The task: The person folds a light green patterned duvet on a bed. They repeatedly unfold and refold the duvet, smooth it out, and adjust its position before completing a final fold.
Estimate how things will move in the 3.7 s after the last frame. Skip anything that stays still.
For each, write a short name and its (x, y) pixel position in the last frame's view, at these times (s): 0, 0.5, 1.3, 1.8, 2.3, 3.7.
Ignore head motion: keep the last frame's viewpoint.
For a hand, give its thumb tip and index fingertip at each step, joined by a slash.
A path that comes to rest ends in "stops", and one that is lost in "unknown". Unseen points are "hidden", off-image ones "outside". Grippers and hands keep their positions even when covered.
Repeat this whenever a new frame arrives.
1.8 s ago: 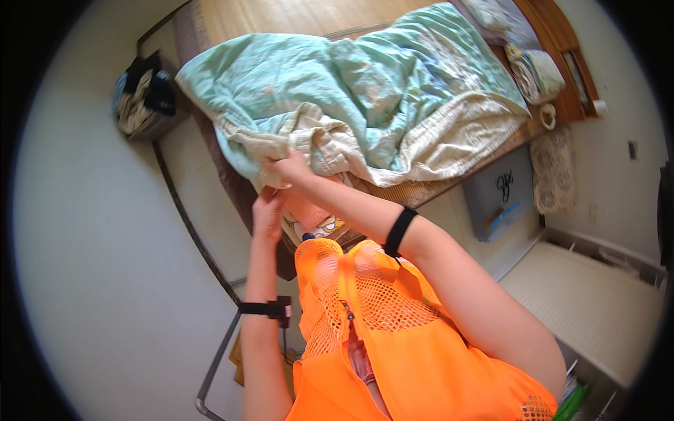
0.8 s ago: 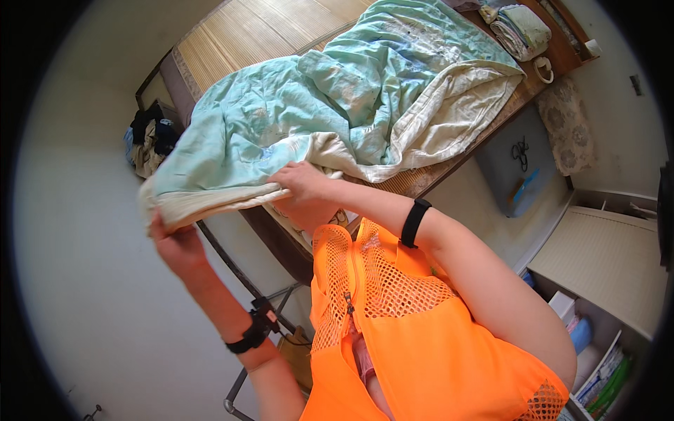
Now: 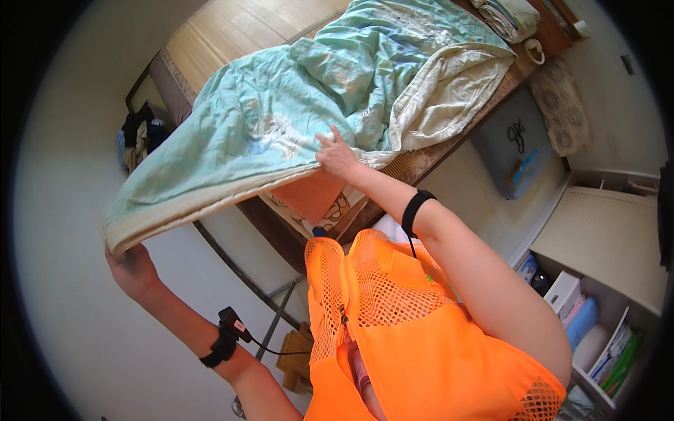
light green patterned duvet: (316, 105) (348, 118) (378, 114) (379, 130) (394, 116) (414, 96)
left hand: (108, 248)/(110, 231) (139, 187)/(144, 176) (385, 185)/(381, 184) (375, 198)/(379, 197) (369, 197)/(366, 201) (451, 153)/(448, 143)
right hand: (325, 159)/(322, 158) (361, 217)/(350, 207) (443, 182)/(437, 180) (438, 148)/(437, 154) (454, 144)/(456, 146) (484, 126)/(474, 118)

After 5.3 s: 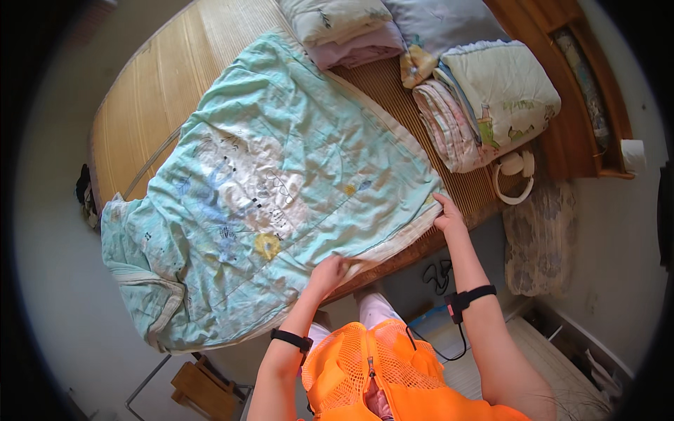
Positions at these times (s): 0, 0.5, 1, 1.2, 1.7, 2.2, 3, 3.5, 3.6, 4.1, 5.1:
light green patterned duvet: (263, 200) (215, 247) (201, 270) (183, 279) (180, 277) (182, 284) (171, 274) (164, 283) (148, 298) (155, 338) (170, 343)
left hand: (344, 267)/(345, 259) (279, 286)/(288, 283) (266, 286)/(266, 270) (242, 297)/(248, 284) (247, 296)/(253, 285) (268, 316)/(262, 294) (184, 275)/(179, 277) (170, 295)/(167, 290) (157, 325)/(154, 318) (202, 368)/(195, 352) (156, 297)/(146, 290)
right hand: (433, 191)/(433, 189) (304, 306)/(285, 308) (263, 258)/(295, 228) (246, 311)/(241, 293) (245, 307)/(252, 289) (264, 284)/(263, 276) (197, 309)/(195, 296) (192, 315)/(194, 295) (178, 323)/(178, 300) (202, 370)/(188, 344) outside/(245, 414)

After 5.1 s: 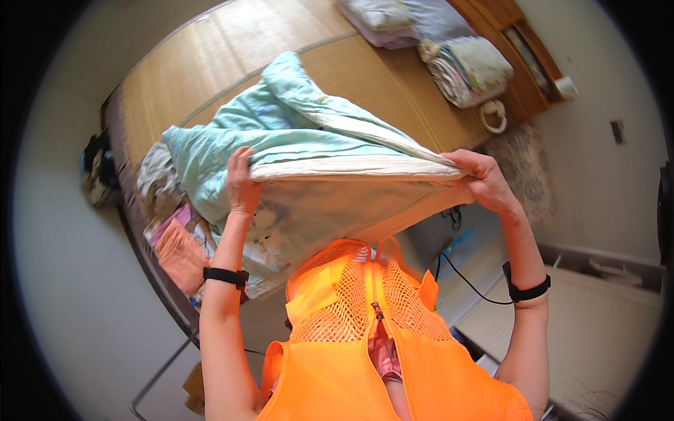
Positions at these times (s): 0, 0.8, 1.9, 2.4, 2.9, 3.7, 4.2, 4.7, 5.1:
light green patterned duvet: (305, 168) (352, 163) (342, 173) (349, 175) (347, 173) (356, 164) (357, 120) (372, 106) (329, 120)
left hand: (252, 169)/(251, 150) (367, 139)/(371, 144) (354, 199)/(359, 165) (341, 197)/(333, 175) (344, 193)/(346, 170) (326, 150)/(328, 144) (218, 86)/(222, 59) (357, 165)/(353, 157) (355, 146)/(348, 136)
right hand: (457, 180)/(436, 155) (494, 219)/(486, 207) (497, 177)/(489, 155) (501, 189)/(495, 169) (499, 188)/(493, 168) (528, 178)/(528, 161) (486, 84)/(476, 67) outside (393, 128)/(367, 92)

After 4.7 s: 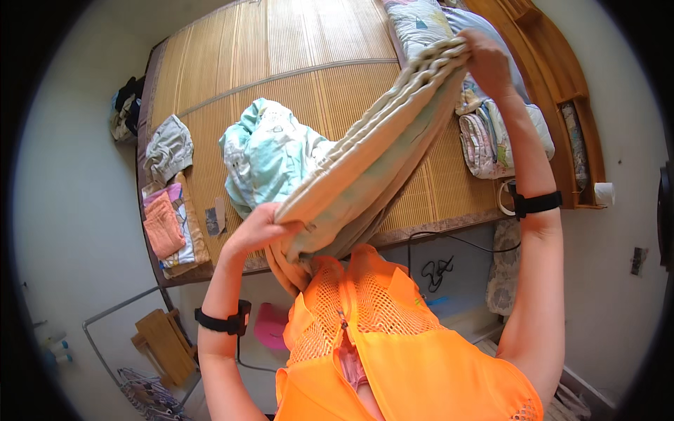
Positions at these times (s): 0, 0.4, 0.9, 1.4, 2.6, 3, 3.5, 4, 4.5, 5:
light green patterned duvet: (326, 174) (288, 171) (292, 185) (306, 173) (305, 167) (304, 163) (303, 154) (301, 163) stops
left hand: (297, 226)/(301, 215) (309, 203)/(308, 189) (308, 195)/(300, 177) (293, 195)/(296, 191) (321, 192)/(294, 160) (283, 199)/(294, 191) (322, 188)/(299, 158) (292, 200)/(295, 188) (302, 204)/(292, 179) (305, 165)/(281, 140)
right hand: (468, 46)/(460, 34) (350, 200)/(328, 155) (397, 162)/(393, 152) (421, 139)/(419, 123) (376, 80)/(360, 82) (375, 84)/(359, 85) (365, 82)/(349, 83) (391, 82)/(372, 85) (399, 82)/(376, 84) (364, 95)/(346, 101)

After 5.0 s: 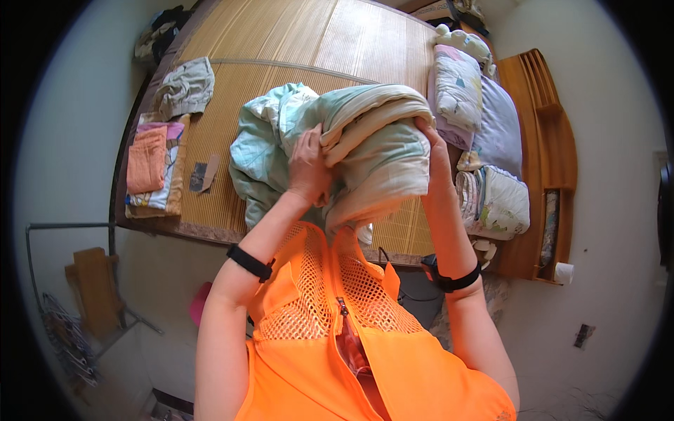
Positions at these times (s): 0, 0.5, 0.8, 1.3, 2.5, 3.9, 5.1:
light green patterned duvet: (332, 153) (306, 195) (303, 185) outside (303, 141) (283, 109) (313, 123)
left hand: (331, 155)/(323, 122) (196, 249)/(193, 239) (222, 214)/(221, 207) unknown
right hand: (416, 117)/(398, 115) (420, 245)/(425, 244) (409, 225)/(408, 221) (561, 13)/(572, 12) (318, 218)/(315, 215) (248, 180)/(246, 164) (320, 253)/(307, 231)

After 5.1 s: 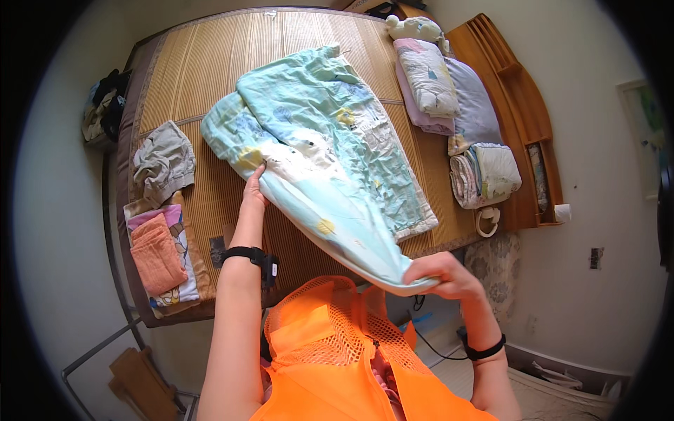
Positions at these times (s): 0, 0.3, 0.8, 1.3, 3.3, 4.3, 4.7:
light green patterned duvet: (326, 163) (328, 155) (337, 173) (359, 196) (297, 172) (279, 198) (260, 196)
left hand: (264, 162)/(269, 165) (310, 186)/(311, 184) (293, 196)/(305, 195) (288, 220)/(298, 223) (223, 263)/(216, 242) (203, 283)/(206, 286) (214, 269)/(205, 263)
right hand: (419, 292)/(406, 281) (369, 243)/(385, 193) (385, 237)/(385, 223) (445, 227)/(446, 213) (389, 239)/(384, 230) (304, 265)/(300, 254) (226, 264)/(216, 240)

